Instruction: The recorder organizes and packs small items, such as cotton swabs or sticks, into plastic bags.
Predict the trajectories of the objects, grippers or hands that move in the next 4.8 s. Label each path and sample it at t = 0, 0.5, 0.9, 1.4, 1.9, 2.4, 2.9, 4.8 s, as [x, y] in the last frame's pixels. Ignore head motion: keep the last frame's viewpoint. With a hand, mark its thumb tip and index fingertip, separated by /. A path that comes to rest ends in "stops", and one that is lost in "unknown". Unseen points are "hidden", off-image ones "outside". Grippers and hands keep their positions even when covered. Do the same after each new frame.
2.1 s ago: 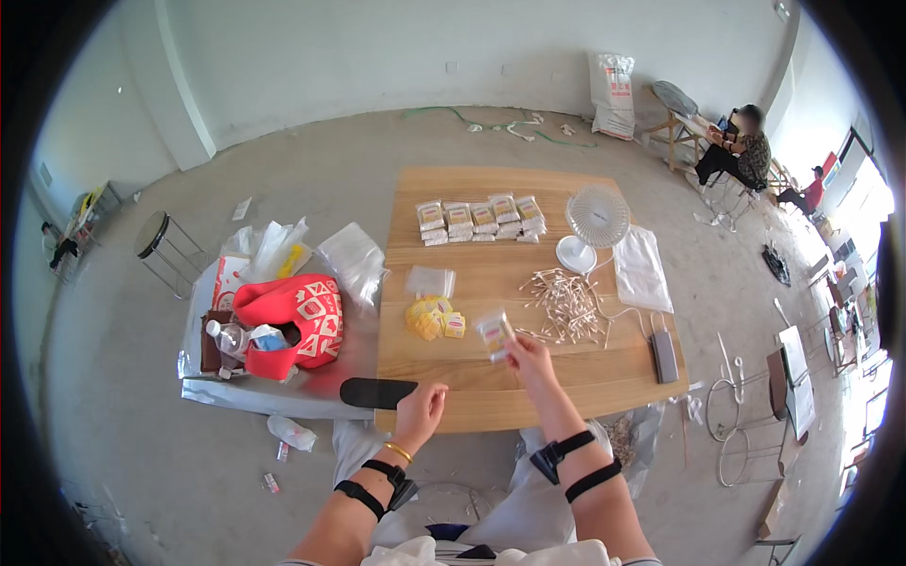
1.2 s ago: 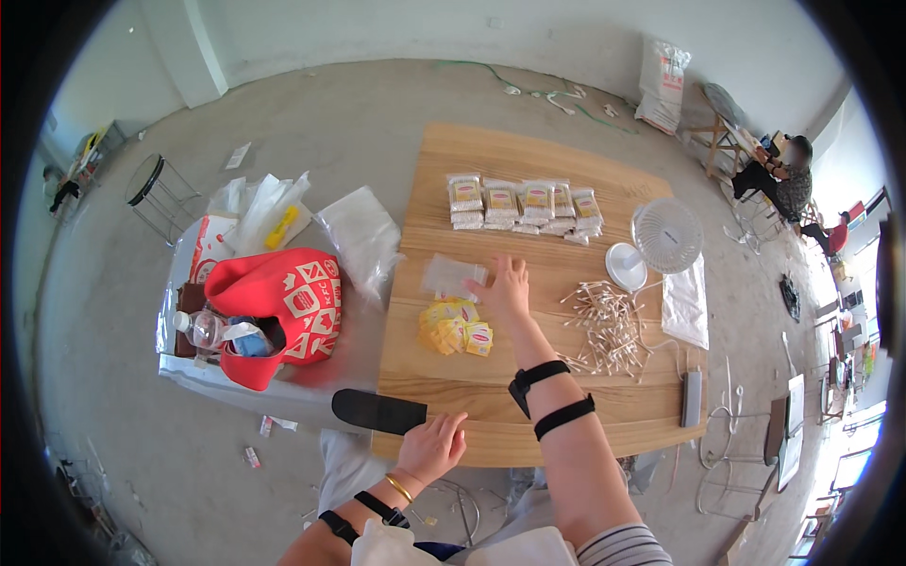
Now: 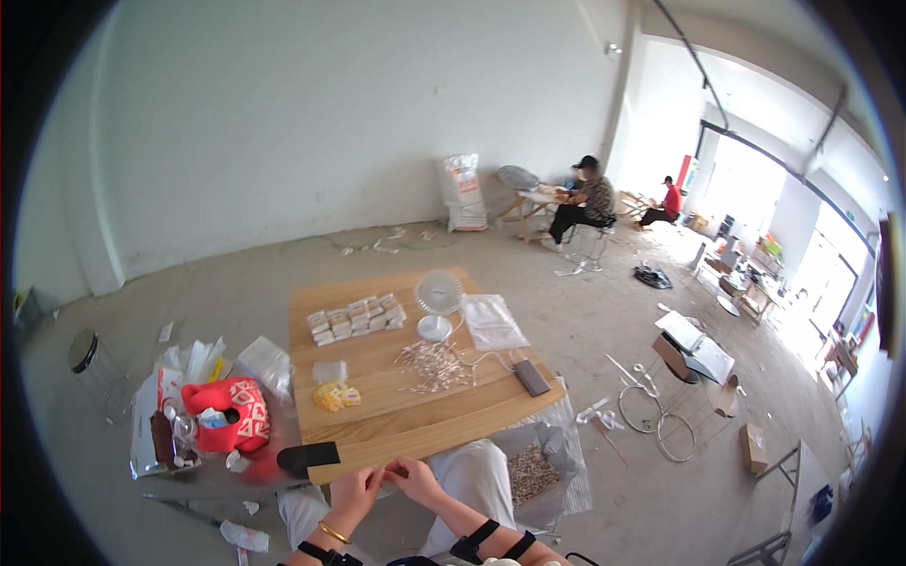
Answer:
small clear plastic bag: [384, 474] [389, 470] [383, 489] [373, 493] [351, 495] [340, 496] [339, 493] [327, 476]
left hand: [381, 471]/[376, 482] [379, 481]/[386, 490] [381, 505]/[367, 492] [391, 507]/[374, 467] [376, 514]/[349, 477] [360, 513]/[336, 478] [358, 508]/[334, 472] [339, 489]/[322, 459]
right hand: [383, 473]/[387, 473] [379, 485]/[388, 484] [381, 482]/[393, 480] [380, 483]/[386, 483] [361, 486]/[367, 486] [352, 490]/[355, 488] [355, 489]/[348, 486] [343, 468]/[341, 473]

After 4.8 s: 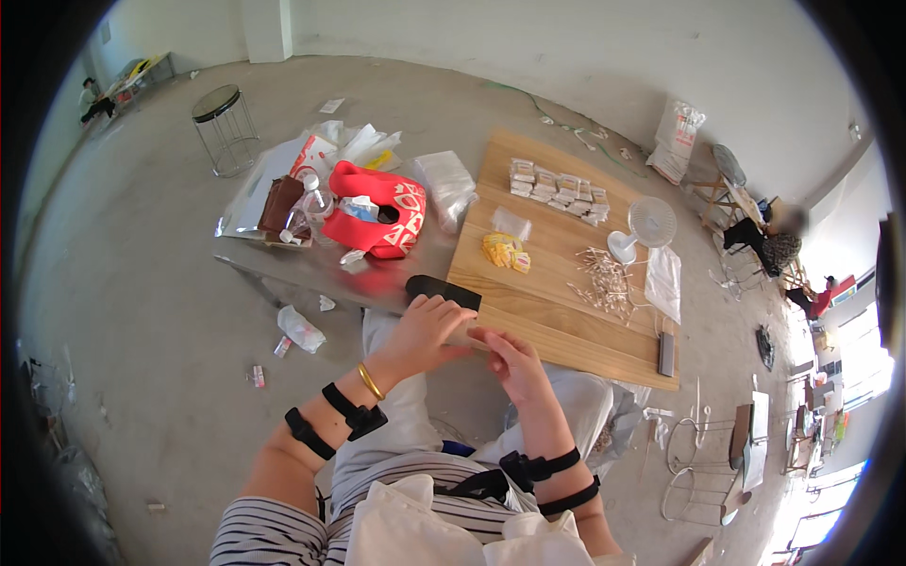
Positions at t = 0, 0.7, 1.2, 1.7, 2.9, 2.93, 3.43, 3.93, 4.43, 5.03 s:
small clear plastic bag: [462, 334] [401, 298] [426, 304] hidden [425, 286] stops
left hand: [467, 353]/[473, 316] [403, 311]/[408, 274] [429, 323]/[440, 281] [505, 329]/[524, 301] unknown
right hand: [487, 336]/[480, 339] [498, 349]/[492, 348] [491, 353]/[483, 353] [525, 341]/[521, 335] unknown

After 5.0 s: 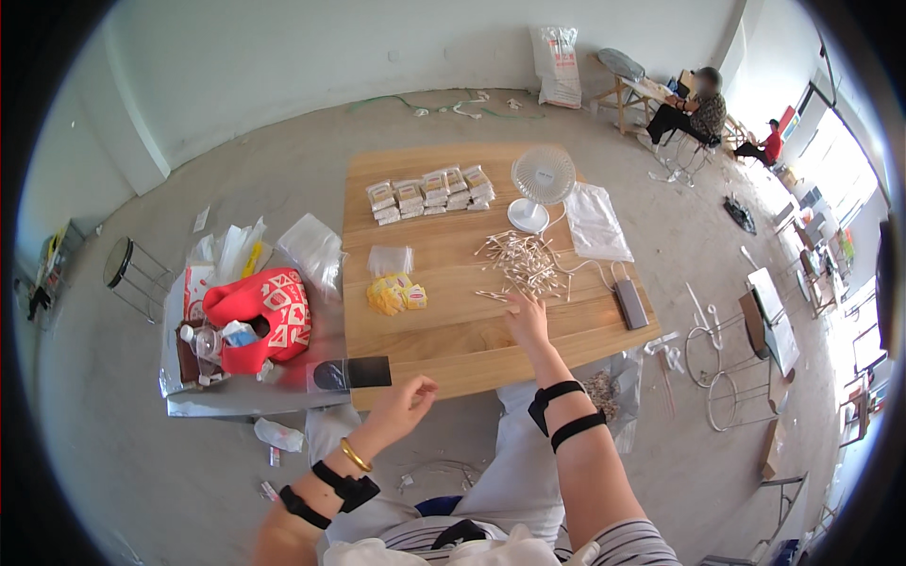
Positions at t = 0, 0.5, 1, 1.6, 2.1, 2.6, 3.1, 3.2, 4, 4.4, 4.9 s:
bunch of cotton swabs: hidden hidden [488, 329] [488, 329] [479, 313] [478, 312] [466, 312] [465, 311] [462, 327] [477, 325] [484, 324]
left hand: [433, 397]/[433, 388] [481, 354]/[470, 313] [483, 363]/[473, 324] [475, 358]/[471, 325] [472, 359]/[465, 321] [471, 358]/[463, 320] [465, 356]/[456, 315] [459, 352]/[452, 315] [454, 351]/[448, 316] [455, 352]/[460, 319] [452, 352]/[462, 321]
right hand: [504, 311]/[506, 297] [479, 309]/[480, 301] [477, 265]/[490, 243] [492, 296]/[510, 282] [494, 318]/[496, 307] [479, 323]/[488, 298] [468, 320]/[465, 308] [469, 318]/[466, 309] [464, 336]/[459, 326] [486, 329]/[472, 308] [497, 341]/[491, 316]

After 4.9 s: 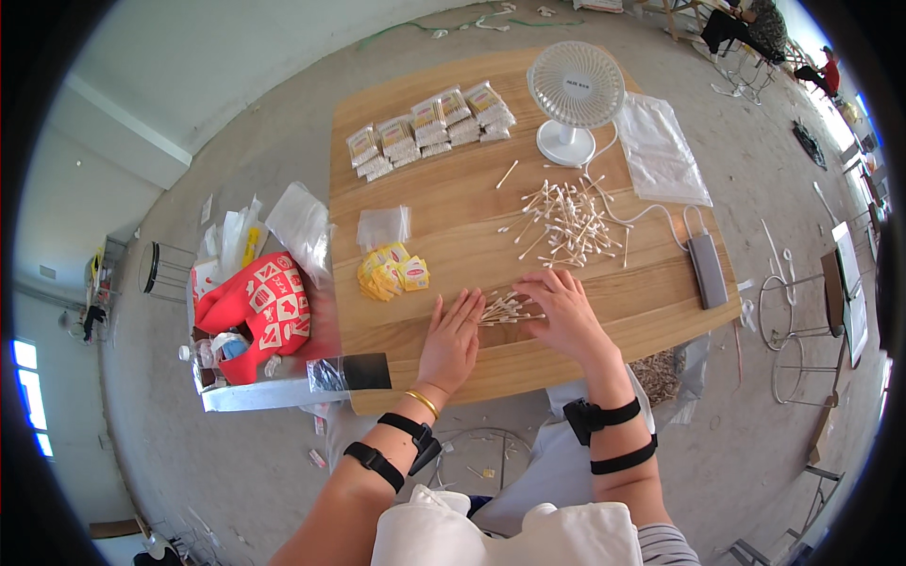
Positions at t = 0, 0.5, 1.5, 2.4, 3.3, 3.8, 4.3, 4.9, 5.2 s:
bunch of cotton swabs: [504, 308] [504, 309] [491, 311] [477, 315] [471, 314] [473, 325] [470, 299] [474, 319] [473, 314]
left hand: [472, 335]/[482, 296] [477, 330]/[488, 296] [475, 331]/[466, 287] [467, 327]/[471, 297] [470, 332]/[468, 296] [502, 365]/[470, 313] [501, 326]/[460, 275] [500, 357]/[465, 301] [506, 348]/[467, 296]
right hand: [528, 321]/[519, 289] [535, 308]/[535, 300] [511, 287]/[506, 283] [507, 309]/[492, 298] [486, 297]/[476, 282] [515, 271]/[503, 265] stops

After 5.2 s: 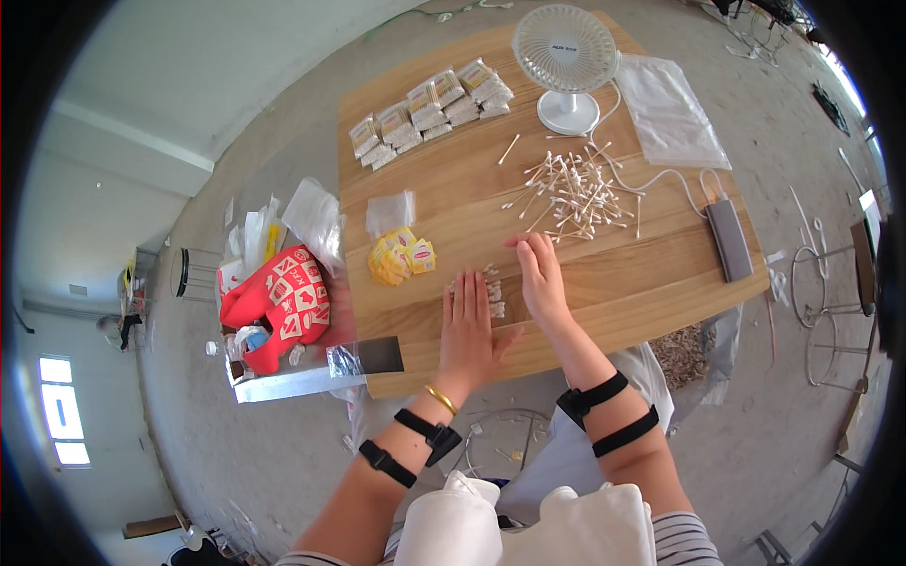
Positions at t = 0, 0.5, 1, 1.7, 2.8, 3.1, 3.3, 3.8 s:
left hand: [519, 328]/[476, 277] [519, 341]/[475, 288] [521, 342]/[475, 289] [524, 344]/[474, 291] [489, 314]/[449, 268] [481, 304]/[458, 260] [497, 315]/[456, 267] [517, 318]/[479, 269]
right hand: [523, 243]/[510, 244] [522, 243]/[509, 246] [522, 244]/[510, 245] [521, 244]/[509, 247] [485, 284]/[475, 261] [479, 268]/[472, 247] [512, 244]/[497, 231] [528, 237]/[509, 229]

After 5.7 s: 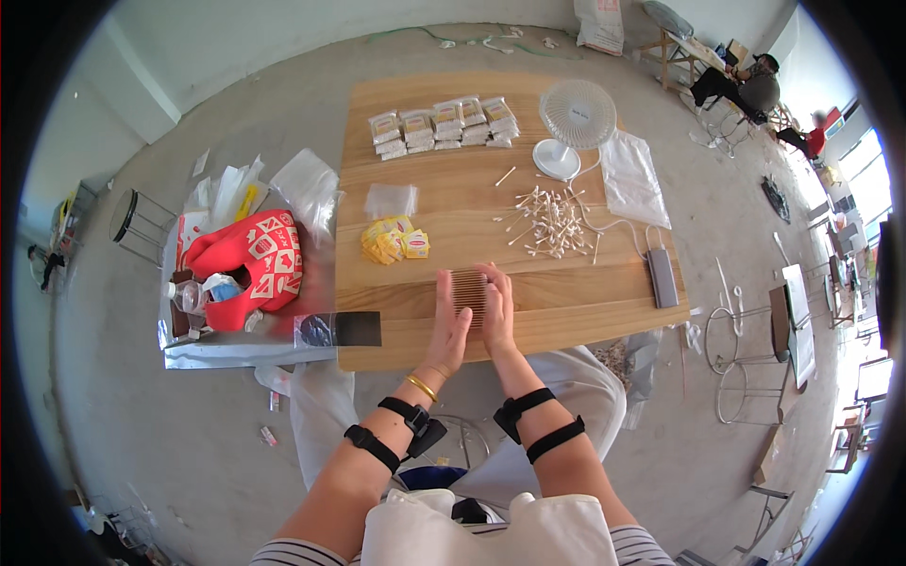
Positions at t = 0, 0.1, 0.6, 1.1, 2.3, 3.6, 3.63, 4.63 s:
bunch of cotton swabs: [469, 296] [468, 297] [467, 294] [469, 296] [467, 313] stops
yellow paper label: [415, 245] [415, 245] [415, 245] [415, 245] [415, 245] [410, 243] [410, 244] [437, 305]
left hand: [464, 308]/[439, 272] [455, 312]/[426, 274] [479, 341]/[460, 301] [485, 334]/[465, 290] [466, 342]/[441, 296] [440, 271]/[418, 237] [432, 266]/[413, 235] [439, 301]/[430, 291]
right hand: [488, 286]/[477, 269] [508, 288]/[500, 276] [483, 308]/[474, 294] [479, 291]/[481, 287] [471, 326]/[476, 289] [459, 337]/[476, 292] stops

